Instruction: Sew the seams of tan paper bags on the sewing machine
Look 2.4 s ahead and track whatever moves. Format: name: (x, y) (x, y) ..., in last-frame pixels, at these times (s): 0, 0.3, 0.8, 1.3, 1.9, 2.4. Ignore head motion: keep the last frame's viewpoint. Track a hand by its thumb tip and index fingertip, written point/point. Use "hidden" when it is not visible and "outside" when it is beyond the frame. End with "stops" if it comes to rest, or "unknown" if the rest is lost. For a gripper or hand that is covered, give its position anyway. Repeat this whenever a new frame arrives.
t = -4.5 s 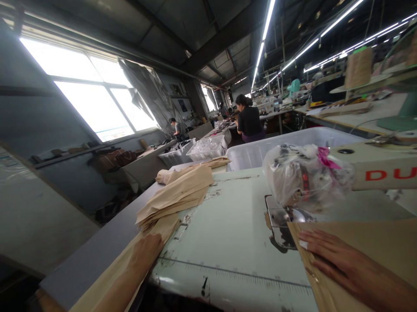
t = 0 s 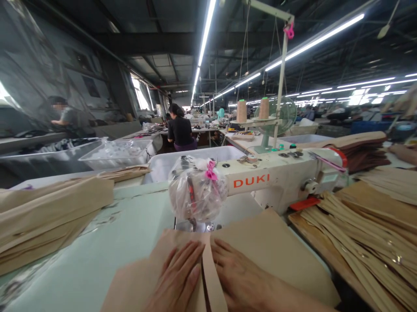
tan bag panel with zipper edge: (267, 260) (266, 258) (264, 266) (263, 267) (262, 252) (253, 235)
plain tan bag panel: (160, 279) (159, 274) (150, 286) (150, 289) (151, 265) (155, 248)
left hand: (196, 273)/(205, 249) (191, 249)/(194, 248) (190, 272)/(193, 245) (191, 279)/(196, 251) (196, 276)/(198, 244) (198, 265)/(195, 233)
right hand: (210, 295)/(194, 277) (215, 293)/(193, 275) (211, 288)/(196, 265) (210, 289)/(195, 272) (206, 255)/(194, 244) (205, 247)/(196, 237)

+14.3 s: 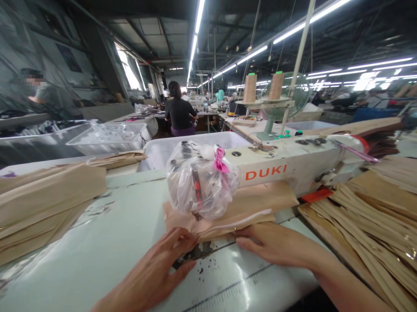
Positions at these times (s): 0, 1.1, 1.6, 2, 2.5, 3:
tan bag panel with zipper edge: (248, 206) (235, 204) (235, 206) (235, 203) (231, 207) (242, 202)
plain tan bag panel: (192, 224) (184, 214) (183, 216) (182, 214) (179, 216) (181, 210)
left hand: (192, 257)/(203, 239) (200, 253)/(201, 222) (201, 253)/(202, 221) (201, 253)/(202, 222) (200, 252)/(204, 225) (199, 250)/(203, 223)

